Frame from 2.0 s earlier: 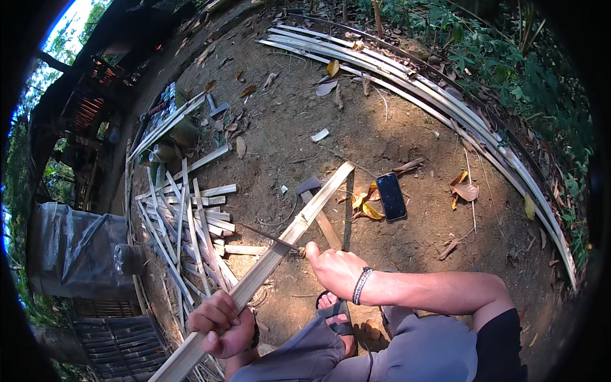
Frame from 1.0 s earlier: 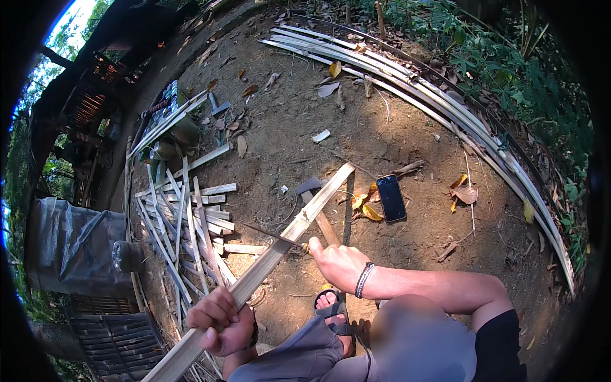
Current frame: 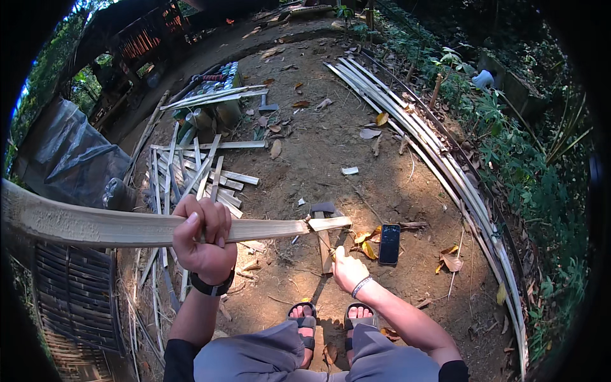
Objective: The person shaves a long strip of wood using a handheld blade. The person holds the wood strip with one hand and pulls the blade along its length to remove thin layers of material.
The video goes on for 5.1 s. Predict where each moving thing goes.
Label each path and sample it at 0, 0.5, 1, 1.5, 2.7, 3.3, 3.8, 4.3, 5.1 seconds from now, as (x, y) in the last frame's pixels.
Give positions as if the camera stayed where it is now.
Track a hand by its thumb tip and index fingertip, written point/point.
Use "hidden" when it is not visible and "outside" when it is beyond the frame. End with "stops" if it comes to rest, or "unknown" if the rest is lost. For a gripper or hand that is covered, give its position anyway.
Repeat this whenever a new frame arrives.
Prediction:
long pale bamboo strip: (172, 231) (181, 171) (279, 100) (187, 175) (173, 274) (212, 258) (221, 255) (217, 247) (214, 259)
knife with yellow handle: (324, 242) (318, 224) (339, 216) (383, 186) (285, 254) (297, 246) (304, 252) stops
left hand: (192, 214)/(198, 230) (229, 170)/(228, 189) (304, 108)/(296, 129) (244, 173)/(238, 193) (178, 260)/(186, 270) (170, 252)/(178, 264) (169, 248)/(177, 261) (55, 252)/(72, 222) (45, 253)/(68, 272)
right hand: (330, 265)/(339, 259) (325, 255)/(335, 243) (343, 234)/(352, 228) (388, 223)/(394, 216) (299, 269)/(313, 266) (303, 271)/(314, 264) (310, 271)/(318, 268) (319, 268)/(322, 265) (317, 266)/(324, 263)

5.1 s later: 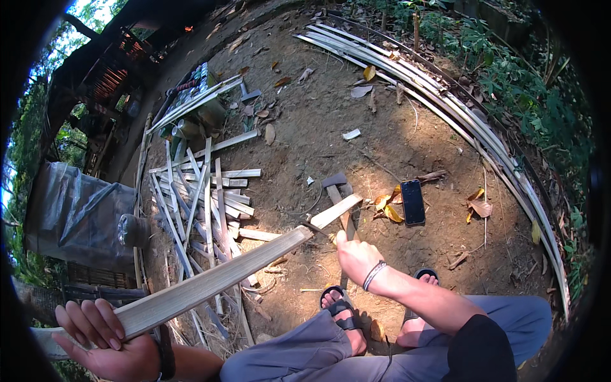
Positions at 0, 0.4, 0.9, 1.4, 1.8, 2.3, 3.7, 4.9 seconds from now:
knife with yellow handle: (325, 234) (325, 231) (296, 239) (256, 261) (269, 249) (342, 223) (301, 234) (288, 248)
left hand: (57, 330)/(82, 339) (56, 315)/(80, 327) (55, 311)/(80, 323) (59, 315)/(81, 326) (59, 314)/(81, 326) (62, 313)/(82, 325) (58, 317)/(81, 330) (65, 330)/(88, 342)
right hand: (339, 247)/(345, 242) (342, 244)/(346, 236) (319, 268)/(327, 256) (304, 277)/(312, 263) (309, 272)/(319, 257) (349, 238)/(356, 231) (335, 246)/(338, 239) (334, 261)/(335, 250)

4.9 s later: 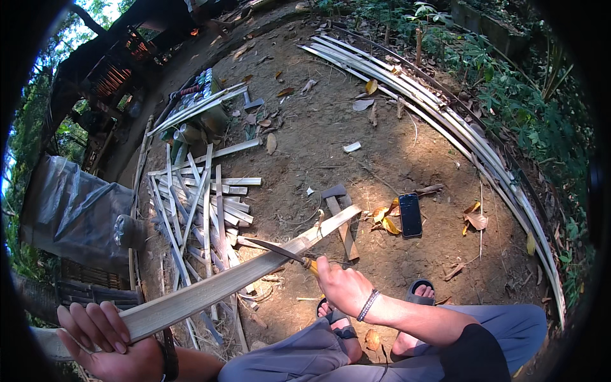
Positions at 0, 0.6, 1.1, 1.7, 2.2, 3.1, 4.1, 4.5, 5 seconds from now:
long pale bamboo strip: (220, 286) (219, 291) (231, 287) (231, 280) (225, 282) (230, 281) (231, 283) (231, 284) (236, 280)
knife with yellow handle: (291, 255) (333, 244) (324, 246) (333, 237) (332, 237) (337, 234) (311, 246) (302, 247) (341, 232)
left hand: (62, 324)/(86, 339) (67, 331)/(90, 343) (70, 339)/(91, 352) (68, 323)/(86, 341) (64, 318)/(85, 338) (67, 320)/(88, 340) (69, 326)/(87, 346) (69, 330)/(86, 347) (67, 324)/(86, 343)
right hand: (337, 269)/(338, 259) (341, 263)/(350, 255) (332, 262)/(342, 257) (342, 254)/(350, 245) (341, 252)/(348, 242) (341, 257)/(346, 245) (331, 268)/(339, 253) (335, 262)/(344, 254) (341, 256)/(349, 248)

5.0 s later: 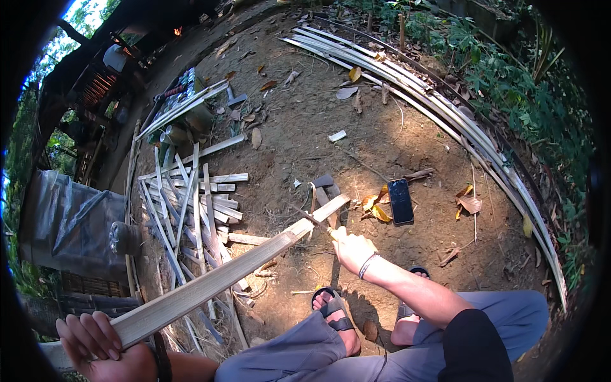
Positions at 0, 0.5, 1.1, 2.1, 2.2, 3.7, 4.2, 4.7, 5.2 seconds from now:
knife with yellow handle: (322, 225) (319, 231) (295, 241) (322, 228) (286, 249) (323, 224) (292, 241) (327, 219) (300, 242)
left hand: (65, 336)/(84, 353) (66, 339)/(84, 355) (68, 343)/(84, 357) (68, 340)/(85, 355) (66, 340)/(83, 355) (70, 338)/(84, 353) (61, 347)/(85, 361) (65, 356)/(88, 367) (79, 380)/(100, 381)
right hand: (323, 250)/(331, 241) (332, 247)/(338, 240) (325, 254)/(331, 241) (335, 248)/(341, 240) (319, 258)/(326, 247) (344, 241)/(350, 231) (325, 250)/(327, 236) (345, 232)/(350, 222) (306, 258)/(319, 254)

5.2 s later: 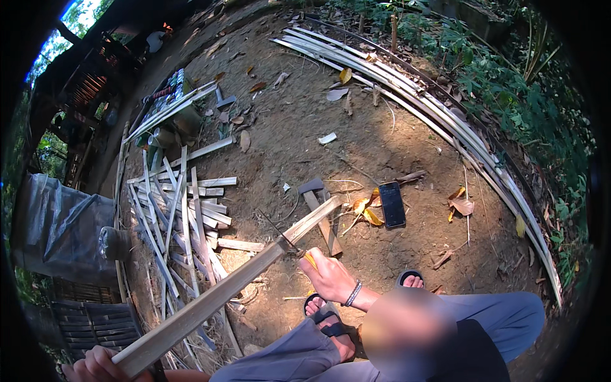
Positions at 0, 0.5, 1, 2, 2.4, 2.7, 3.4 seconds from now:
long pale bamboo strip: (219, 294) (218, 287) (204, 275) (195, 297) (196, 308) (197, 308) (180, 319)
knife with yellow handle: (295, 246) (334, 226) (291, 249) (306, 247) (310, 250) (317, 245) (316, 241)
right hand: (301, 263)/(315, 259) (334, 238)/(343, 237) (304, 259)/(314, 256) (305, 266)/(316, 262) (309, 266)/(321, 265) (314, 263)/(326, 261) (318, 260)/(329, 257)

